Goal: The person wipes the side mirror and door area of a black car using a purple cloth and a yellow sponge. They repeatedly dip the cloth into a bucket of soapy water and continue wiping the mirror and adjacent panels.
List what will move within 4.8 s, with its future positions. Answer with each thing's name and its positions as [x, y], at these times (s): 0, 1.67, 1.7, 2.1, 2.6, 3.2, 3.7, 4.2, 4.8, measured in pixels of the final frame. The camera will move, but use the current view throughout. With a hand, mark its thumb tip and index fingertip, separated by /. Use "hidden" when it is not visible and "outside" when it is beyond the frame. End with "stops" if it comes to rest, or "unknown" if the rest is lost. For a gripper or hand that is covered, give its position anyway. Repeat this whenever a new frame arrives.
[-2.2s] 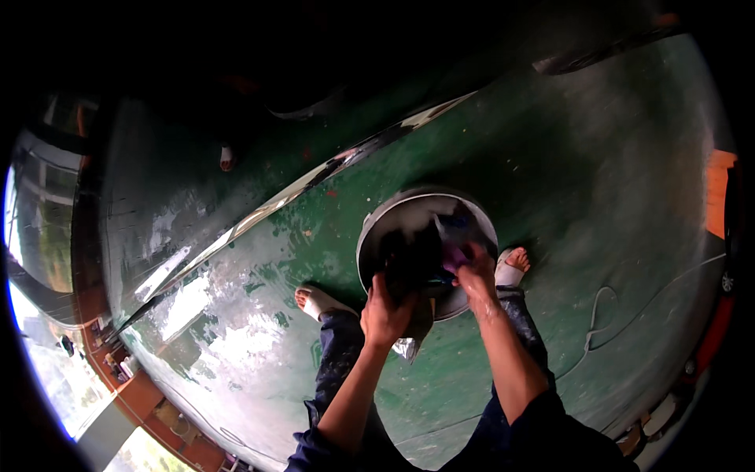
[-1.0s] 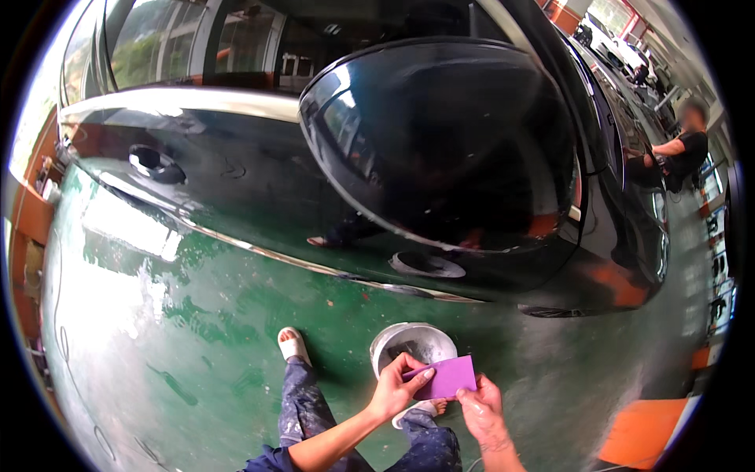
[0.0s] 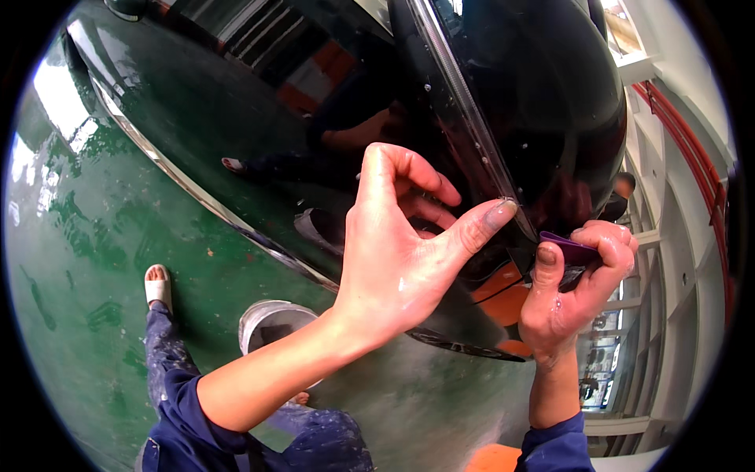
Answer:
purple cloth-like sheet: [569, 250] [559, 267] [559, 262] [560, 266] [561, 251] [561, 241] [552, 248] [560, 200] [546, 189]
left hand: [503, 213]/[430, 180] [411, 301]/[407, 304] [409, 301]/[405, 303] [394, 311]/[391, 310] [387, 318]/[385, 316] [390, 328]/[385, 325] [385, 331]/[380, 329] [379, 331]/[374, 328] [392, 340]/[388, 334]
right hand: [533, 243]/[580, 233] [544, 246]/[550, 240] [543, 243]/[548, 237] [545, 247]/[551, 240] [530, 230]/[541, 218] [531, 211]/[545, 210] [522, 220]/[532, 212] [502, 189]/[573, 170] [488, 189]/[574, 157]

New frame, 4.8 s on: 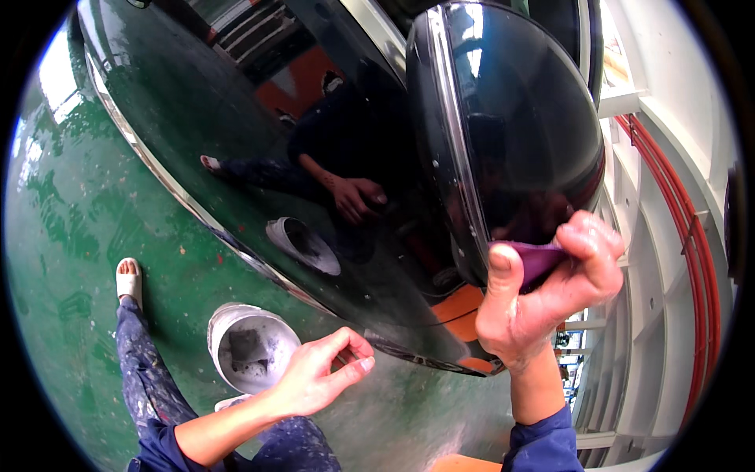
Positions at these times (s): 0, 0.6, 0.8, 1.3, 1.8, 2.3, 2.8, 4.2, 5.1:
purple cloth-like sheet: [534, 261] [534, 274] [534, 272] [534, 275] [530, 280] [535, 265] [541, 309] [543, 306] [542, 288]
left hand: [371, 365]/[365, 357] [372, 369]/[364, 352] [381, 367]/[374, 347] [404, 353]/[393, 324] [387, 364]/[378, 337] [401, 349]/[393, 313] [447, 282]/[464, 174] [342, 362]/[344, 330] [332, 362]/[329, 325]
right hand: [482, 253]/[565, 236] [482, 257]/[557, 244] [486, 261]/[554, 247] [493, 259]/[559, 249] [481, 259]/[558, 256] [486, 258]/[563, 251] [498, 300]/[556, 292] [525, 279]/[532, 283] [525, 269]/[528, 267]

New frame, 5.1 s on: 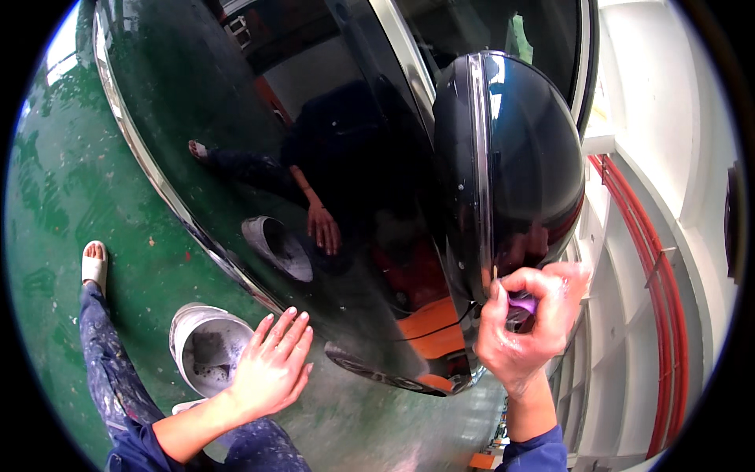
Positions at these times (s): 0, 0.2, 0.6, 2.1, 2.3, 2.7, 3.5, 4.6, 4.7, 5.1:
purple cloth-like sheet: [521, 308] [525, 297] [526, 262] [552, 300] [553, 299] [550, 322] [551, 317] [588, 211] [575, 134] [568, 170]
left hand: [306, 371]/[306, 333] [308, 375]/[309, 336] [313, 381]/[315, 341] [512, 172]/[469, 118] [491, 121]/[478, 123] [498, 125]/[487, 131] [505, 144]/[492, 143] [523, 108]/[509, 117] [496, 66]/[488, 91] [504, 52]/[488, 60]
right hand: [506, 291]/[512, 290] [509, 277]/[516, 273] [500, 251]/[508, 231] [537, 298]/[541, 285] [528, 301]/[534, 283] [511, 323]/[509, 302] [515, 311]/[506, 286] [570, 223]/[565, 162] [557, 177]/[548, 114] [554, 208]/[541, 145]

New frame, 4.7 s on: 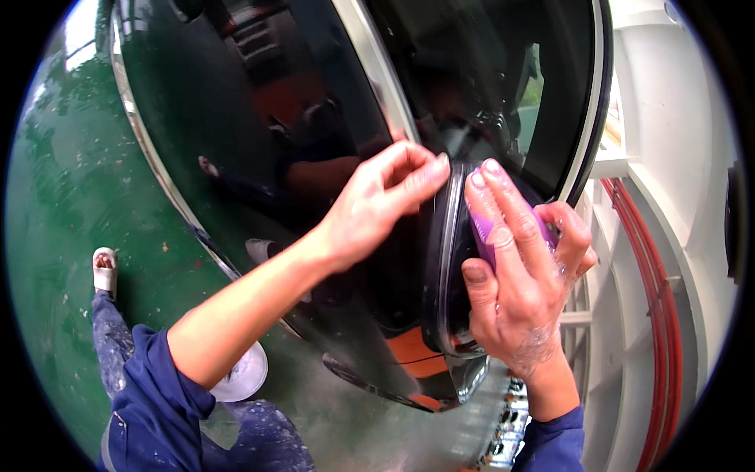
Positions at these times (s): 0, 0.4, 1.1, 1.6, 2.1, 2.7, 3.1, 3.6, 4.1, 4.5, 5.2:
purple cloth-like sheet: [505, 230] [504, 254] [505, 290] [510, 319] [530, 262] [538, 311] [515, 310] [507, 330] [505, 330] [503, 335] [509, 380]
left hand: [445, 164]/[444, 177] [448, 158]/[449, 144] [459, 115]/[447, 105] [467, 129]/[449, 115] [465, 140]/[445, 118] [479, 330]/[423, 241] [471, 337]/[423, 254] [465, 337]/[425, 257] [460, 341]/[423, 259] [455, 345]/[417, 257] [474, 345]/[402, 272]
right hand: [475, 271]/[487, 208] [489, 282]/[478, 234] [498, 297]/[474, 287] [501, 304]/[479, 304] [525, 276]/[503, 248] [529, 316]/[513, 300] [504, 308]/[481, 306] [497, 320]/[478, 320] [488, 334]/[475, 324] [489, 337]/[475, 331] [499, 385]/[509, 364]

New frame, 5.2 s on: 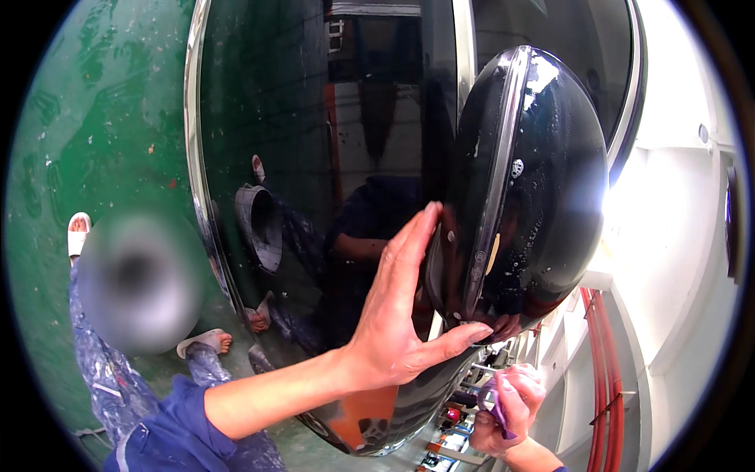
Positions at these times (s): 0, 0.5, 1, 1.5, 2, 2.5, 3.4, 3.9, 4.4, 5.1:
purple cloth-like sheet: [495, 407] [501, 385] [520, 386] [501, 365] [493, 373] [506, 358] [535, 389] [498, 364] [510, 353] [513, 358]
left hand: [479, 335]/[424, 208] [496, 293]/[427, 154] [480, 340]/[421, 220] [450, 365]/[421, 258] [442, 372]/[422, 260] [443, 371]/[416, 253] [494, 342]/[490, 245] [485, 256]/[451, 155] [411, 335]/[394, 251] [425, 360]/[410, 264]
right hand: [477, 414]/[501, 385] [496, 394]/[498, 394] [518, 388]/[532, 373] [468, 341]/[495, 354] [467, 351]/[489, 370] [470, 324]/[523, 343] [508, 398]/[558, 361] [477, 350]/[497, 344] [489, 332]/[502, 340] [488, 336]/[503, 339]

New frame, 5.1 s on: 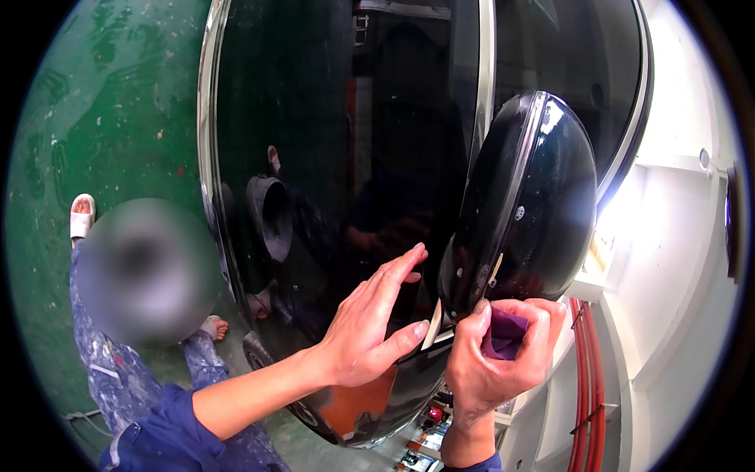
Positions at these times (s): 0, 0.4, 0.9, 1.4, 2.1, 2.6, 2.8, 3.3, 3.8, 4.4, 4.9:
purple cloth-like sheet: [505, 332] [506, 324] [504, 332] [520, 294] [544, 387] [436, 449] [431, 446] [433, 416] [432, 434] [448, 422] [451, 428]
left hand: [426, 334]/[414, 246] [431, 333]/[417, 241] [436, 339]/[424, 240] [434, 352]/[425, 257] [518, 283]/[495, 158] [421, 456]/[425, 430] [414, 446]/[410, 433] [403, 423]/[401, 409] [344, 429]/[343, 418] [343, 430]/[343, 418] [350, 434]/[350, 420]
right hand: [482, 312]/[496, 313] [483, 308]/[497, 306] [479, 317]/[495, 315] [502, 277]/[515, 280] [542, 383]/[567, 367] [452, 445]/[478, 441] [430, 442]/[456, 431] [454, 406]/[456, 406] [429, 419]/[434, 423] [441, 411]/[449, 414] [447, 414]/[454, 420]

